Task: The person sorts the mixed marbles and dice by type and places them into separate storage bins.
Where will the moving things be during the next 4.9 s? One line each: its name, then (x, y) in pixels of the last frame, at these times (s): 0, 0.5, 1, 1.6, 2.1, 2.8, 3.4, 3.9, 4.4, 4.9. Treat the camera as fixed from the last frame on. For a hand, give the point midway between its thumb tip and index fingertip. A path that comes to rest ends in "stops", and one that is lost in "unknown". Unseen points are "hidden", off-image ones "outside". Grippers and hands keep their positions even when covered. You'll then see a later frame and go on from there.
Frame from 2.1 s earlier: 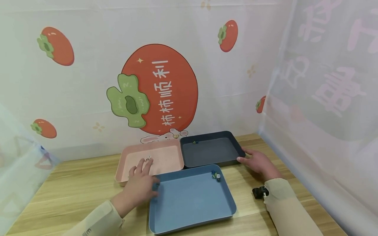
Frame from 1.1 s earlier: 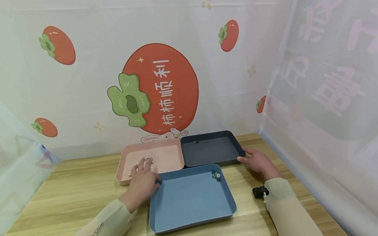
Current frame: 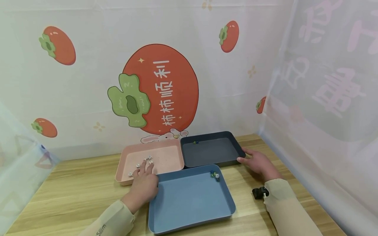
dark glass marble: (160, 180) (162, 176) (173, 165) (184, 152) (184, 152) (185, 147) (187, 144) stops
dark glass marble: (217, 180) (217, 180) (217, 180) (217, 180) (217, 180) (217, 180) (217, 180) (217, 180) (219, 187) hidden
left hand: (155, 188) (166, 179) (185, 163) (190, 157) (189, 156) (189, 150) (197, 155) (213, 179) (222, 189) (221, 192)

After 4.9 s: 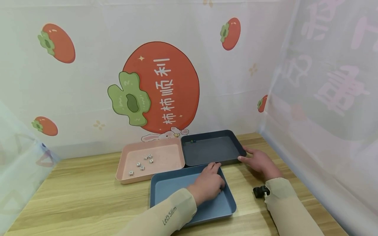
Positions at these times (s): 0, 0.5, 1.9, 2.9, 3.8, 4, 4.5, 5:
dark glass marble: hidden hidden hidden (203, 159) (187, 150) (187, 150) (187, 149) hidden
left hand: (222, 191) (222, 193) (221, 191) (211, 162) (191, 152) (191, 153) (191, 150) (190, 148)

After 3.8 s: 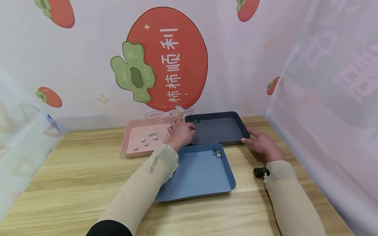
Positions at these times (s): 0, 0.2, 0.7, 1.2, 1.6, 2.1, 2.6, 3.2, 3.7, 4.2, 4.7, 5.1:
white die: (219, 155) (219, 155) (219, 155) (219, 155) (219, 155) (219, 155) (216, 158) (214, 162) (205, 151) (158, 133) (148, 136) (148, 136)
left hand: (195, 131) (195, 132) (194, 129) (194, 127) (205, 138) (218, 155) (217, 159) (215, 163) (206, 153) (160, 135) (148, 138) (147, 138)

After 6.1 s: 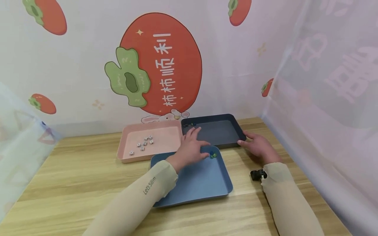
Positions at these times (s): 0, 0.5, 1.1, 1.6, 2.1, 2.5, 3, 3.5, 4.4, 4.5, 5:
yellow-green glass marble: (211, 157) (212, 156) (210, 158) (210, 157) (209, 156) (209, 148) (191, 135) (188, 134) (185, 128) stops
left hand: (210, 151) (213, 158) (211, 159) (211, 161) (212, 160) (210, 150) (195, 137) (190, 135) (211, 149) (212, 153) (209, 154)

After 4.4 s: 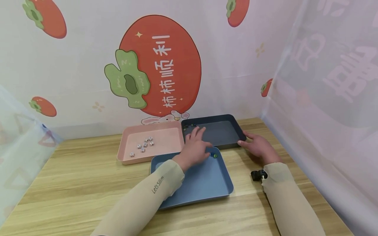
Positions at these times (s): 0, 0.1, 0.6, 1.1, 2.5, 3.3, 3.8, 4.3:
dark blue glass marble: (212, 154) (212, 154) (208, 155) (203, 155) (194, 138) (190, 142) hidden hidden
left hand: (211, 150) (212, 153) (209, 155) (203, 156) (198, 140) (191, 144) (196, 139) (211, 149)

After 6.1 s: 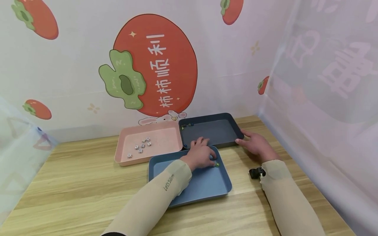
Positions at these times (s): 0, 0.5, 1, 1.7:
green glass marble: (217, 165) (215, 160) (212, 155) (184, 135)
left hand: (216, 163) (219, 168) (214, 159) (187, 138)

